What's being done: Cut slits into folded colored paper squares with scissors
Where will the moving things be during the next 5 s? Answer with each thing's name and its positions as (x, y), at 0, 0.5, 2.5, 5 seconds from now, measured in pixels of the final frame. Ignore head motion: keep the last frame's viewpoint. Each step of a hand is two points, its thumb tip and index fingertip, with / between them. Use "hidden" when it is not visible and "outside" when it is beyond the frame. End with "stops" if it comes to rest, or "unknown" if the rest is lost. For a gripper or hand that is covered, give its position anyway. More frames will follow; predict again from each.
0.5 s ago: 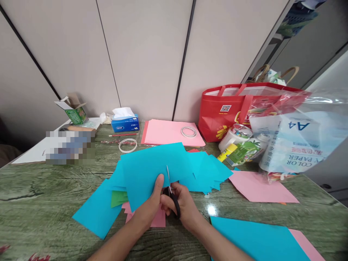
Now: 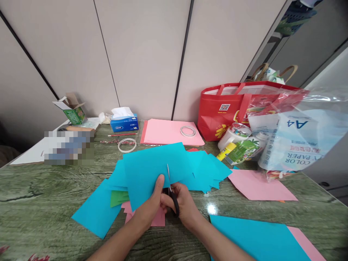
black-handled scissors: (172, 192) (173, 191) (176, 186) (191, 175)
blue paper sheet: (152, 170) (154, 170) (147, 168) (121, 171)
left hand: (163, 177)/(161, 177) (162, 180)/(162, 183) (163, 173)/(166, 172) (141, 177)/(146, 170)
right hand: (157, 199)/(166, 199) (157, 197)/(166, 201) (165, 183)/(169, 189) (186, 165)/(172, 165)

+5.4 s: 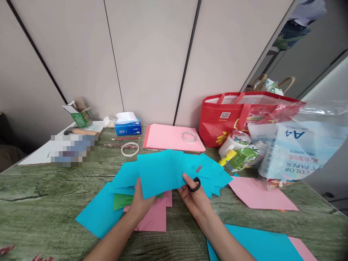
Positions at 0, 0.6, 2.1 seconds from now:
black-handled scissors: (194, 182) (197, 183) (169, 199)
creased blue paper sheet: (165, 172) (167, 167) (151, 162)
right hand: (184, 174)/(184, 168) (184, 176)/(189, 172) (161, 206)/(156, 197)

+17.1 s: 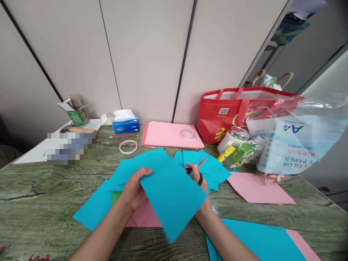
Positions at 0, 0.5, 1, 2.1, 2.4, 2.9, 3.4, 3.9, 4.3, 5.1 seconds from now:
black-handled scissors: (196, 171) (189, 178) (189, 178) (171, 191) stops
creased blue paper sheet: (172, 194) (161, 188) (173, 163) (153, 158) stops
right hand: (195, 165)/(187, 165) (179, 174)/(177, 166) (181, 174)/(183, 171) (164, 199)/(157, 191) (164, 200)/(159, 191) (164, 199)/(158, 189) (163, 200)/(159, 189) (163, 201)/(159, 189) (162, 198)/(159, 190) (162, 196)/(161, 193)

